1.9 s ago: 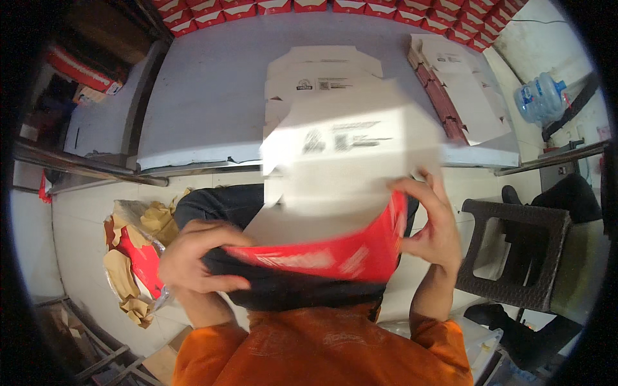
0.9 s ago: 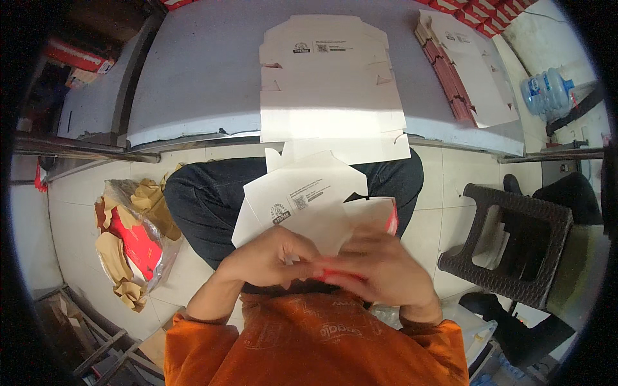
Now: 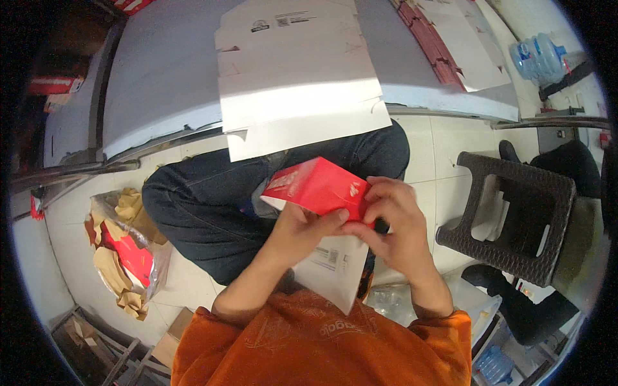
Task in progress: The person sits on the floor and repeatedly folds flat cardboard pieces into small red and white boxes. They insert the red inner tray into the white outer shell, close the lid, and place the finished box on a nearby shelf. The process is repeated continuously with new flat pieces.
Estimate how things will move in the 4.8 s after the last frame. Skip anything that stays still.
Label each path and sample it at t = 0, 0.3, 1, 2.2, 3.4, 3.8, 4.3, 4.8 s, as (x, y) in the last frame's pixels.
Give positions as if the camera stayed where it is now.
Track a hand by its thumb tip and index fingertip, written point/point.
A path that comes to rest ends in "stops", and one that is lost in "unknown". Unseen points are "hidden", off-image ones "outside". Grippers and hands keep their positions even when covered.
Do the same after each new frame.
red and white cardboard box: (321, 207) (332, 191) (300, 244) (240, 253) hidden hidden hidden hidden
red and white cardboard box: (297, 77) (297, 77) (297, 77) (297, 77) (304, 71) (307, 48) (261, 74) (233, 101)
left hand: (340, 205)/(342, 188) (346, 201)/(347, 184) (287, 268)/(303, 175) (229, 185)/(249, 170) (263, 142)/(268, 127) (322, 64)/(332, 85) (320, 128)/(297, 83) (326, 162)/(305, 123)
right hand: (361, 220)/(371, 215) (357, 221)/(366, 165) (316, 236)/(319, 196) (270, 287)/(211, 247) (366, 91)/(391, 82) (375, 124)/(392, 101) (345, 178)/(344, 158) (343, 175)/(348, 155)

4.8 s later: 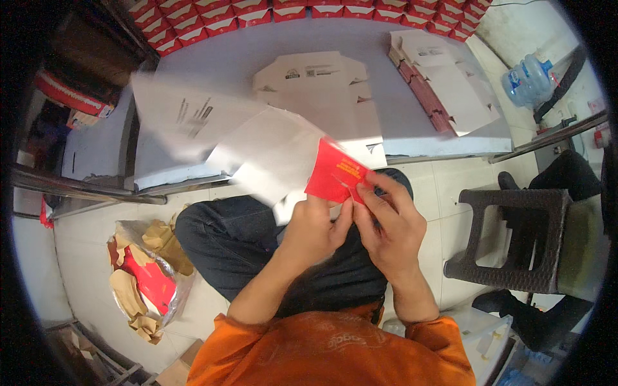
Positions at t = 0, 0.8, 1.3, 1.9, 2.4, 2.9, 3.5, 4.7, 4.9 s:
red and white cardboard box: (270, 154) (293, 263) (301, 269) (305, 260) (321, 260) (309, 239) (331, 247) (324, 247) (289, 254)
left hand: (348, 204)/(332, 174) (278, 276)/(269, 280) (275, 295)/(255, 298) (304, 294)/(308, 268) (306, 296)/(309, 293) (308, 264)/(309, 250) (339, 238)/(343, 230) (277, 270)/(299, 241) (265, 265)/(290, 220)
right hand: (361, 214)/(365, 198) (316, 297)/(311, 258) (308, 285)/(308, 259) (325, 309)/(323, 251) (344, 292)/(334, 278) (328, 282)/(339, 262) (349, 244)/(352, 228) (355, 244)/(358, 208) (354, 229)/(346, 227)

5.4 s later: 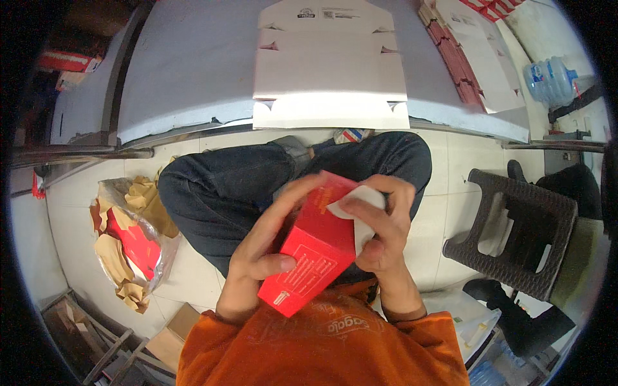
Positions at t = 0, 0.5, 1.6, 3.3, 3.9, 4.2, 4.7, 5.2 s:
red and white cardboard box: (319, 243) (280, 220) hidden hidden hidden hidden hidden hidden
red and white cardboard box: (330, 63) (330, 63) (330, 63) (287, 110) (295, 209) (302, 200) (304, 198) (301, 203)
left hand: (287, 263)/(314, 182) (215, 193)/(263, 157) (173, 153)/(227, 135) (377, 174)/(378, 135) (276, 242)/(269, 243) (284, 280)/(298, 241) (297, 247)/(304, 239) (292, 266)/(300, 256)
right hand: (354, 252)/(343, 204) (341, 232)/(340, 188) unknown

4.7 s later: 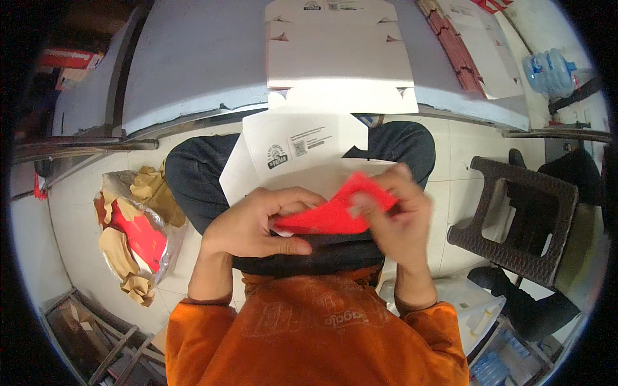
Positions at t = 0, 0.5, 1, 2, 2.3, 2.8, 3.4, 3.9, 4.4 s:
red and white cardboard box: (314, 179) (310, 183) (333, 167) (363, 169) (366, 178) (335, 189) (331, 191) (339, 196) (348, 198)
left hand: (309, 225)/(315, 218) (303, 247)/(311, 236) (311, 170)/(318, 145) (375, 195)/(377, 169) (241, 227)/(312, 167) (328, 233)/(329, 138) (332, 234)/(320, 133) (340, 227)/(323, 141) (347, 221)/(326, 143)
right hand: (343, 225)/(359, 199) (315, 251)/(311, 237) (347, 248)/(364, 203) (393, 205)/(402, 150) (405, 176)/(408, 148) (355, 227)/(353, 174) (367, 208)/(362, 179) (395, 193)/(375, 170) (406, 195)/(385, 158)

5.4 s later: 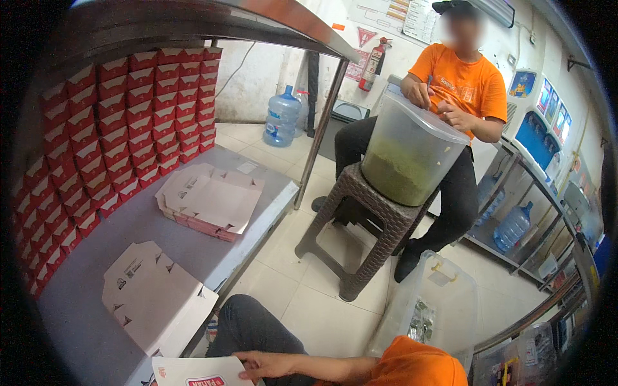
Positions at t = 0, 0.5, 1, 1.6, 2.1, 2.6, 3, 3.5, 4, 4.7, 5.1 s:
red and white cardboard box: (201, 373) outside outside (93, 360) (31, 153) stops
red and white cardboard box: (156, 297) (156, 297) (156, 297) (156, 297) (156, 297) (156, 297) (159, 298) (155, 317) (127, 304) (147, 327) outside
left hand: outside/(187, 376) outside outside outside/(173, 378) outside/(180, 380) outside/(190, 384) (194, 385)/(192, 374) (170, 305)/(178, 306) (134, 308)/(134, 304) (222, 384)/(191, 365) outside
right hand: (236, 369)/(224, 361) (244, 373)/(237, 361) (233, 370)/(224, 366) (130, 351)/(91, 315) (41, 166)/(37, 154) (101, 266)/(94, 240) (191, 275)/(191, 266) (186, 325)/(184, 302) (196, 315)/(191, 297) (199, 369)/(201, 346) outside

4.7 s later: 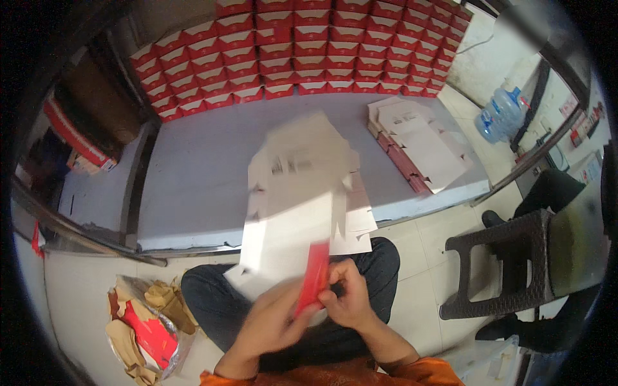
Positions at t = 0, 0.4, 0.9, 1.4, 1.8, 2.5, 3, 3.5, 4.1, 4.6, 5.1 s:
red and white cardboard box: (295, 212) (287, 304) (310, 299) (321, 296) (314, 297) (308, 276) (303, 284) (318, 282) (339, 287) (297, 323) (286, 359)
left hand: (319, 310)/(312, 276) (267, 327)/(255, 335) (269, 347)/(272, 336) (302, 332)/(307, 326) (294, 317)/(299, 307) (266, 284)/(270, 270) (283, 285)/(287, 276) (304, 275)/(307, 267) (300, 288)/(299, 267) (300, 323)/(293, 275) (297, 346)/(292, 294)
right hand: (314, 284)/(335, 265) (297, 322)/(302, 307) (338, 320)/(348, 267) (316, 338)/(309, 325) (312, 327)/(311, 309) (324, 351)/(312, 323) (311, 309)/(314, 295) (330, 295)/(328, 271) (355, 266)/(345, 259) (310, 316)/(309, 289) (315, 324)/(300, 311)

